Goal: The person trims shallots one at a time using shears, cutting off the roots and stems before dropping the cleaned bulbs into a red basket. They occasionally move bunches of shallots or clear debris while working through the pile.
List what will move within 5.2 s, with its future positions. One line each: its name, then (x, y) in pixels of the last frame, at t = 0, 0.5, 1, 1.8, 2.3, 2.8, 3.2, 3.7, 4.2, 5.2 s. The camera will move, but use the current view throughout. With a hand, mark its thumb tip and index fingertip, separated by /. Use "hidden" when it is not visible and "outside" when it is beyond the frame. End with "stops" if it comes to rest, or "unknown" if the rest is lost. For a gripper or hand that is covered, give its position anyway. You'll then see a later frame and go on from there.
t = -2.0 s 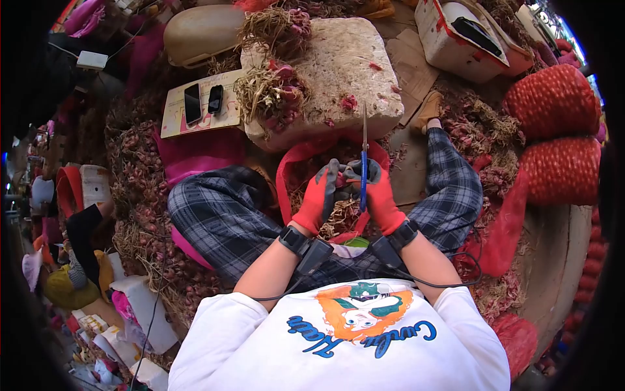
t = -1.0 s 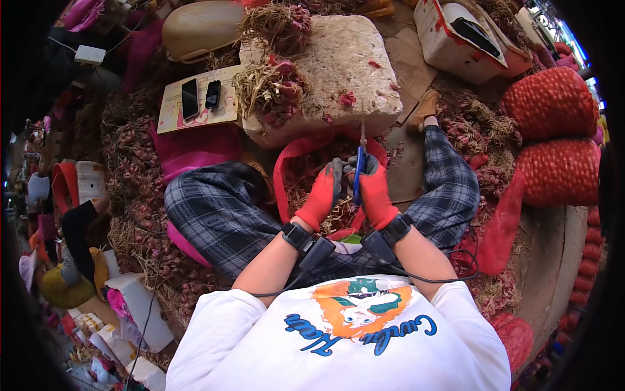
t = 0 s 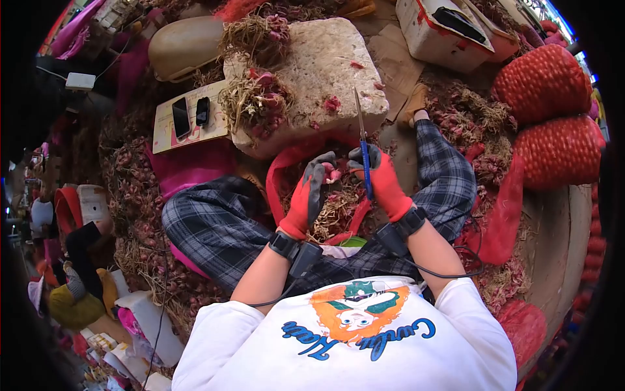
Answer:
blue-handled shears: (363, 143) (349, 148) (347, 150) (369, 198) (376, 202) (383, 204) (382, 206) (384, 210) (347, 162) (353, 146)
pink shallot bulbs: (331, 174) (335, 182) (336, 183) (307, 168) (315, 186) (320, 200) (322, 198) (323, 189) (322, 179) (324, 176)
left hand: (320, 169)/(329, 158) (328, 178)/(330, 164) (330, 178)/(335, 163) (288, 162)/(304, 147) (311, 188)/(315, 186) (327, 187)/(324, 201) (328, 186)/(333, 203) (326, 184)/(319, 188) (325, 189)/(322, 183) (309, 166)/(328, 169)
right hand: (351, 167)/(354, 153) (341, 171)/(341, 159) (340, 175)/(340, 161) (366, 218)/(373, 207) (387, 217)/(393, 196) (398, 222)/(399, 194) (401, 222)/(402, 198) (398, 220)/(402, 200) (335, 184)/(336, 167) (334, 172)/(335, 159)

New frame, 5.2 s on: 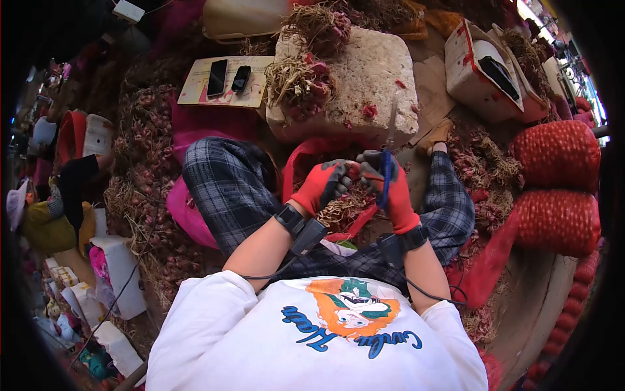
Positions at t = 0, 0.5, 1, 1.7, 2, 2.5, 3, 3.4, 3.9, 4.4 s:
blue-handled shears: (388, 152) (391, 160) (391, 157) (404, 165) (400, 148) (370, 158) (385, 163) (368, 168) (366, 179) (390, 169)
small reddish shallot cluster: (369, 110) (369, 110) (369, 110) (365, 134) (363, 146) (348, 174) (351, 168) (350, 171) (349, 185) (355, 176)
left hand: (343, 157)/(356, 166) (366, 188)/(368, 171) (176, 186)/(176, 183) (365, 123)/(378, 106) (366, 162)/(367, 141) (350, 185)/(353, 162) (350, 182)/(356, 159) (348, 183)/(355, 161) (349, 184)/(356, 188) (352, 190)/(358, 182)
right hand: (364, 169)/(367, 158) (381, 172)/(372, 168) (385, 167)/(379, 167) (402, 176)/(397, 173) (384, 167)/(386, 153) (361, 179)/(368, 164) (369, 175)/(374, 161) (360, 186)/(362, 170) (364, 192)/(365, 173) (380, 184)/(376, 176)

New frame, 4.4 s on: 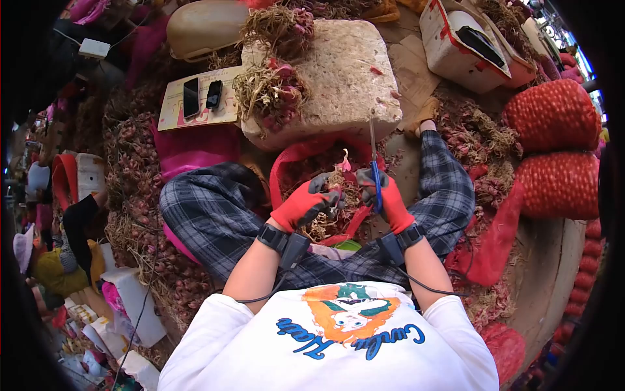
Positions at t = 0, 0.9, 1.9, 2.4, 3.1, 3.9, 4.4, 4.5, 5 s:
blue-handled shears: (375, 166) (346, 170) (362, 158) (355, 185) (361, 191) (356, 200) (371, 189) (365, 191) (358, 154)
small reddish shallot cluster: (338, 180) (334, 191) (339, 182) (321, 176) (322, 169) (324, 172) (327, 174) (324, 170) (330, 182)
left hand: (336, 197)/(342, 187) (333, 195)/(336, 194) (335, 187)/(339, 179) (313, 166)/(324, 168) (320, 173)/(322, 161) (323, 176)/(323, 158) (321, 182)/(324, 162) (316, 178)/(319, 159) (334, 189)/(333, 167)
right hand: (366, 184)/(361, 176) (348, 184)/(351, 170) (350, 181)/(350, 169) (348, 209)/(365, 188) (357, 209)/(364, 195) (354, 219)/(356, 211) (369, 207)/(366, 206) (362, 211)/(365, 202) (347, 175)/(343, 171)

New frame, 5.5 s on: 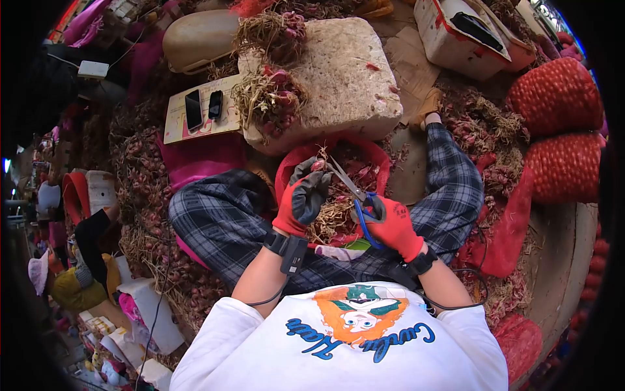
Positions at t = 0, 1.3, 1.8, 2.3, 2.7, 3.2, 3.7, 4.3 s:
blue-handled shears: (359, 196) (360, 173) (339, 178) (377, 179) (375, 178) (371, 171) (370, 165) (327, 94)
small reddish shallot cluster: (318, 165) (329, 182) (238, 202) (144, 222) hidden hidden hidden hidden
bunch of shallots with dry stems: (270, 100) (270, 100) (270, 100) (270, 100) (270, 100) (280, 100) (286, 85) (311, 87)
left hand: (315, 174)/(313, 160) (327, 184)/(330, 175) (323, 197)/(319, 192) (145, 231)/(141, 223) (184, 225)/(181, 218) (260, 83)/(253, 67) (285, 50)/(276, 40) (285, 85)/(295, 85)
right hand: (362, 215)/(367, 206) (363, 198)/(359, 191) (340, 204)/(328, 203) (365, 190)/(365, 189) (366, 186)/(365, 187) (363, 179)/(360, 182) (368, 177)/(364, 179) (314, 112)/(316, 96)

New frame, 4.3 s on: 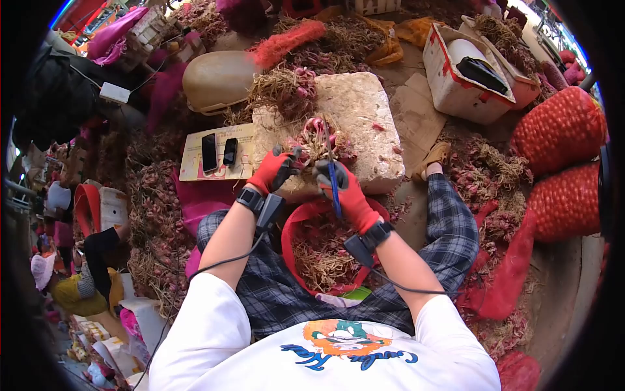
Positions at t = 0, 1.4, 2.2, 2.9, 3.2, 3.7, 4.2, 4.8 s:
blue-handled shears: (331, 166) (312, 210) (301, 181) (333, 181) (355, 157) (323, 198) (319, 188) (315, 180)
bunch of shallots with dry stems: (320, 143) (307, 161) (308, 159) (292, 167) (323, 97) (323, 149) (321, 147) (305, 146)
left hand: (294, 151)/(303, 150) (268, 152)/(277, 156) (274, 159)/(284, 165) (267, 139)/(273, 141) (278, 133)/(275, 115) (291, 150)/(291, 152) (283, 161)/(282, 148) (279, 158)/(287, 157)
right hand: (318, 183)/(321, 166) (312, 217)/(305, 233) (304, 189)/(293, 203) (328, 197)/(344, 185) (345, 174)/(360, 164) (325, 207)/(318, 223) (322, 195)/(317, 215) (320, 193)/(318, 200)

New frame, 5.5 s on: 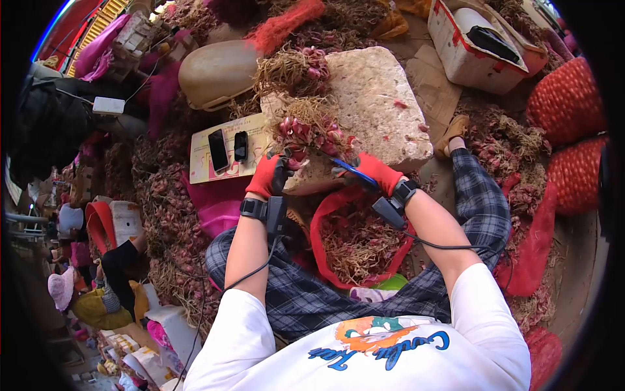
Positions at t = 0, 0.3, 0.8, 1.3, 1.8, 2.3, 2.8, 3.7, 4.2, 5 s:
blue-handled shears: (334, 160) (331, 158) (336, 159) (337, 177) (331, 180) (313, 163) (317, 163) (394, 154) (377, 177) (381, 213)
shallot with pale stem: hidden hidden hidden hidden hidden hidden hidden (352, 215) (350, 216) (369, 233)
small pink shallot with roots: hidden hidden hidden hidden hidden hidden hidden (371, 181) (373, 144) (373, 144)
left hand: (294, 164)/(297, 157) (296, 161)/(303, 154) (285, 164)/(289, 151) (285, 173)/(289, 156) (280, 173)/(281, 154) (285, 171)/(285, 157) (279, 183)/(283, 163) (350, 196)/(355, 190) (340, 206)/(341, 198) (372, 236)/(369, 234)
right hand: (340, 175)/(357, 166) (342, 172)/(337, 174) (346, 172)/(348, 173) (343, 177)/(340, 207) (336, 181)/(336, 209) (315, 167)/(313, 185) (320, 169)/(323, 188) (385, 171)/(375, 172) (371, 195)/(368, 186) (379, 239)/(378, 230)

